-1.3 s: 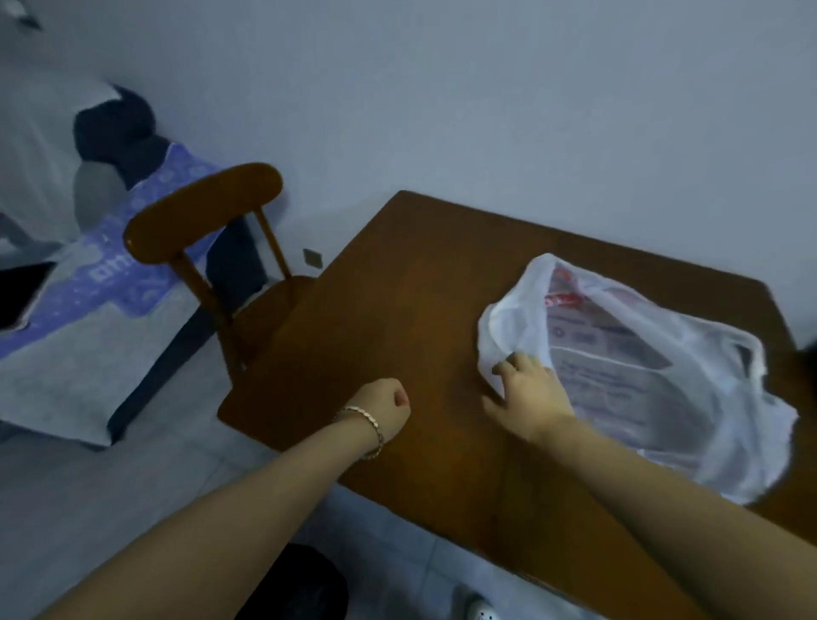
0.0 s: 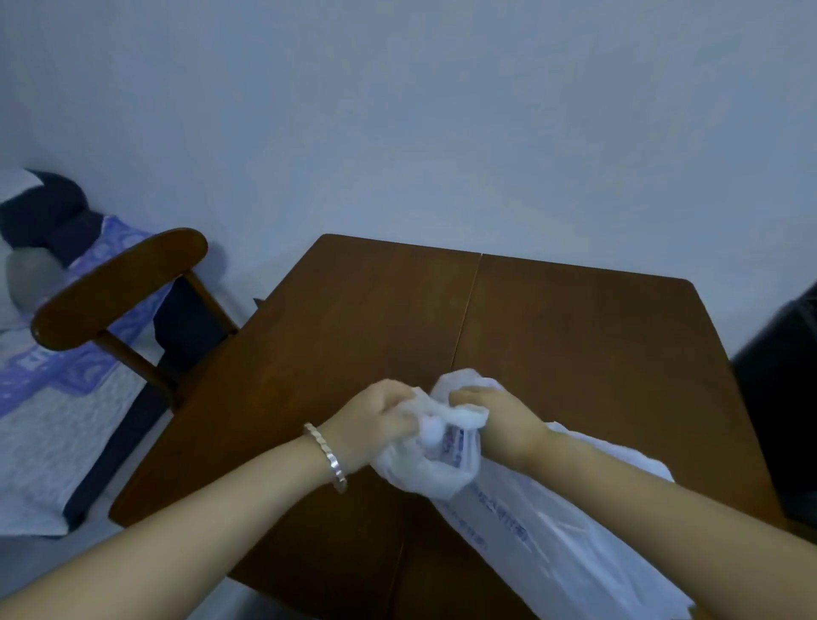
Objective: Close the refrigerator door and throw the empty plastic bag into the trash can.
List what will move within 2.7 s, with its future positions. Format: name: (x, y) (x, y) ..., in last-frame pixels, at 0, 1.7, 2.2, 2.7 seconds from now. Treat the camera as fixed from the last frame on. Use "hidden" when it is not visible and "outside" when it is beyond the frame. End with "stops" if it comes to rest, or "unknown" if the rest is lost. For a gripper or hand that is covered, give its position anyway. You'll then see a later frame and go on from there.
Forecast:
white plastic bag: (517, 499) hidden hidden outside

